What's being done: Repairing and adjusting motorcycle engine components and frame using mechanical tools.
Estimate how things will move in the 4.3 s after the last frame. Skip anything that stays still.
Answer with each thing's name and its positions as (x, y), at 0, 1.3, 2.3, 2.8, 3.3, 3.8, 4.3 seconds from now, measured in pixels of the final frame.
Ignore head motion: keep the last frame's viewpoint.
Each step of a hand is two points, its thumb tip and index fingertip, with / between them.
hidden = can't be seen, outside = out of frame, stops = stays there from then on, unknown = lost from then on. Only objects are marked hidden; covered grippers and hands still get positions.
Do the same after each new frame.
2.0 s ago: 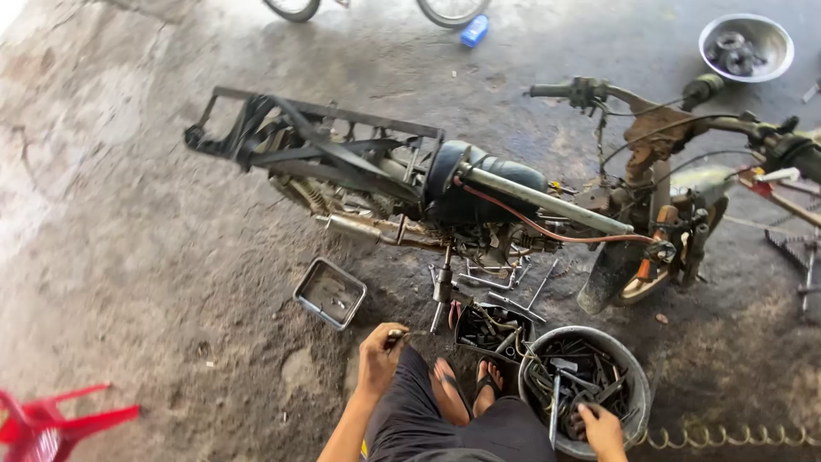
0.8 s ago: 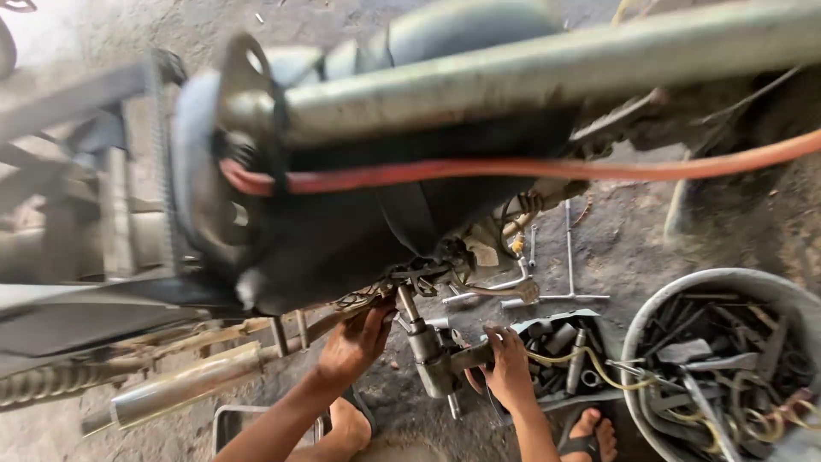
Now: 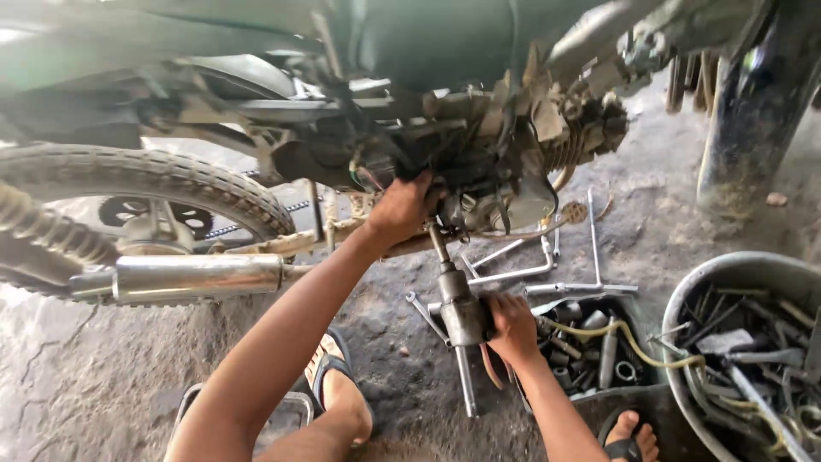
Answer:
left hand: (438, 194)/(431, 179) (443, 184)/(436, 170) (431, 213)/(435, 204) (427, 207)/(424, 206) stops
right hand: (476, 315)/(483, 297) (460, 314)/(470, 314) (464, 311)/(471, 298) (463, 318)/(472, 309) (457, 314)/(462, 300) (469, 324)/(475, 311) (460, 329)/(464, 312)

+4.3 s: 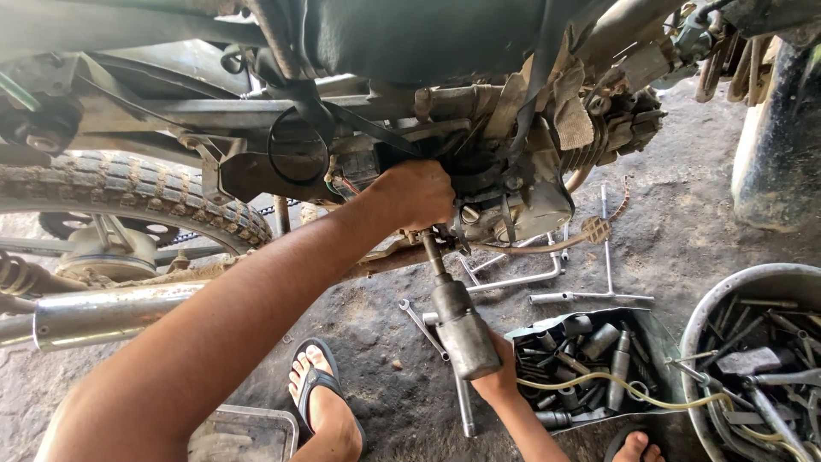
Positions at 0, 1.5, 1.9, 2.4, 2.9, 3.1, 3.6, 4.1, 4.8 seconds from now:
pneumatic impact wrench: (464, 331) (447, 334) (450, 332) (450, 333) (457, 337) (455, 354) (445, 359) (428, 365) (428, 365)
exhaust pipe with chrome muffler: (128, 314) (128, 314) (128, 314) (128, 314) (128, 314) (128, 314) (128, 314) (128, 314) (257, 305)
long steel socket: (435, 255) (433, 268) (433, 260) (433, 263) (434, 263) (435, 263) (436, 264) (436, 254) (446, 275)
left hand: (423, 215)/(418, 214) (421, 233)/(426, 230) (426, 214)/(425, 215) (424, 223)/(424, 223) (436, 250)/(438, 249) (438, 245)/(440, 246) (388, 371)/(379, 371) (258, 317)/(277, 309) (145, 327)/(176, 312)
right hand: (456, 351)/(461, 331) (454, 344)/(464, 324) (454, 345)/(464, 325) (460, 342)/(469, 325) (470, 345)/(478, 327) (471, 354)/(476, 333) (475, 371)/(462, 346) (422, 273)/(444, 249) (435, 283)/(446, 271)

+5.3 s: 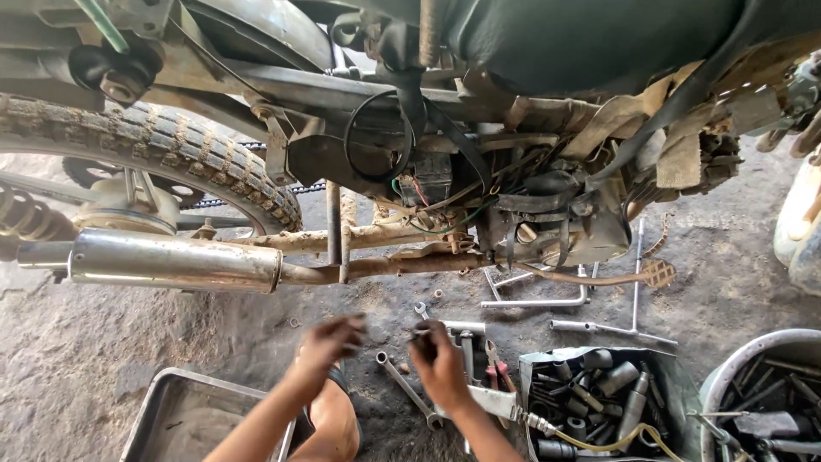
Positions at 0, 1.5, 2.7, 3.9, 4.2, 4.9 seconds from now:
long steel socket: (422, 339) (509, 347) stops
small exhaust mounting bolt: hidden (389, 334) (404, 328) (403, 332) (403, 332) (410, 336)
left hand: (353, 324)/(361, 321) (391, 343)/(393, 335) (399, 336)/(396, 314) (402, 341)/(391, 321) (402, 337)/(392, 317) (400, 343)/(400, 332)
right hand: (413, 341)/(418, 331) (433, 294)/(432, 281) (414, 332)/(413, 325) (410, 334)/(415, 337) (411, 338)/(412, 338) (425, 330)/(424, 353)

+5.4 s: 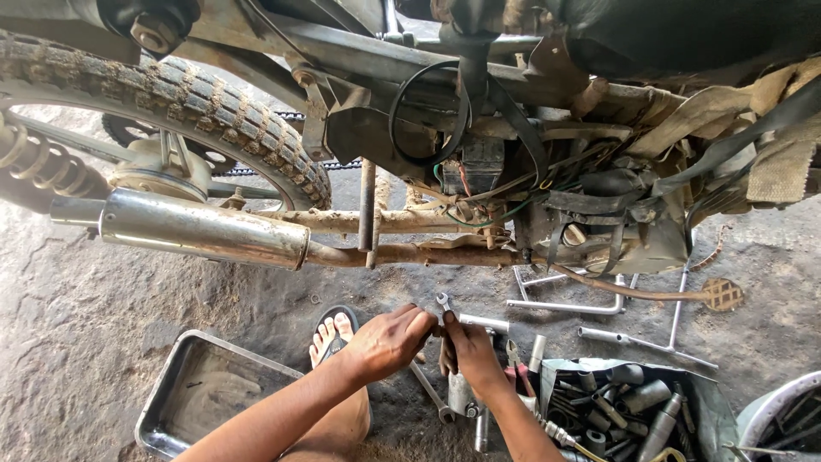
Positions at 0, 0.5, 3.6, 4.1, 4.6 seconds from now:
exhaust pipe with chrome muffler: (310, 252) (310, 252) hidden hidden outside
right hand: (450, 315)/(440, 345) (445, 321)/(436, 330) (702, 251)/(698, 271) (814, 262)/(785, 269) (590, 332)/(586, 328)

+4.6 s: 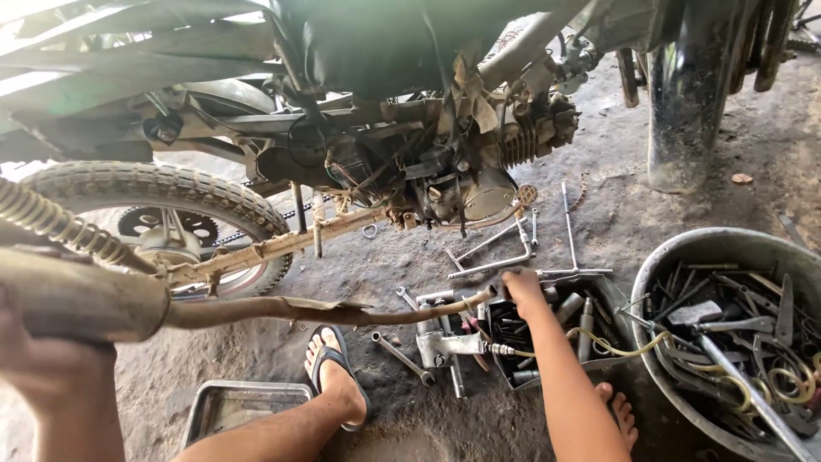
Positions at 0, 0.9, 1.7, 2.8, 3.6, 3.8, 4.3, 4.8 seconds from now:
exhaust pipe with chrome muffler: (244, 309) (342, 270) (320, 232) stops
left hand: outside/(14, 252) (268, 312)/(274, 313) (386, 289)/(385, 281) (379, 276)/(387, 289) (387, 264)/(391, 262) (390, 268)/(393, 268) (393, 274)/(393, 277) (392, 276)/(392, 278)
right hand: (504, 275)/(502, 274) (537, 227)/(540, 231) (492, 242)/(493, 250) (388, 280)/(389, 266) (424, 273)/(427, 265) (417, 263)/(419, 256) (401, 278)/(403, 268) (398, 286)/(401, 276)

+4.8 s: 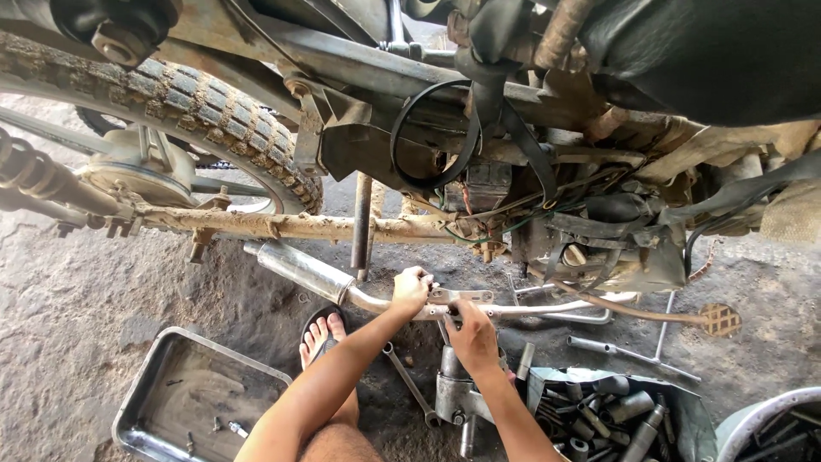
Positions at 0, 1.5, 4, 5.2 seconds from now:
exhaust pipe with chrome muffler: (417, 311) (417, 311) (171, 441) outside
left hand: (432, 278)/(430, 279) (436, 289)/(434, 288) outside outside

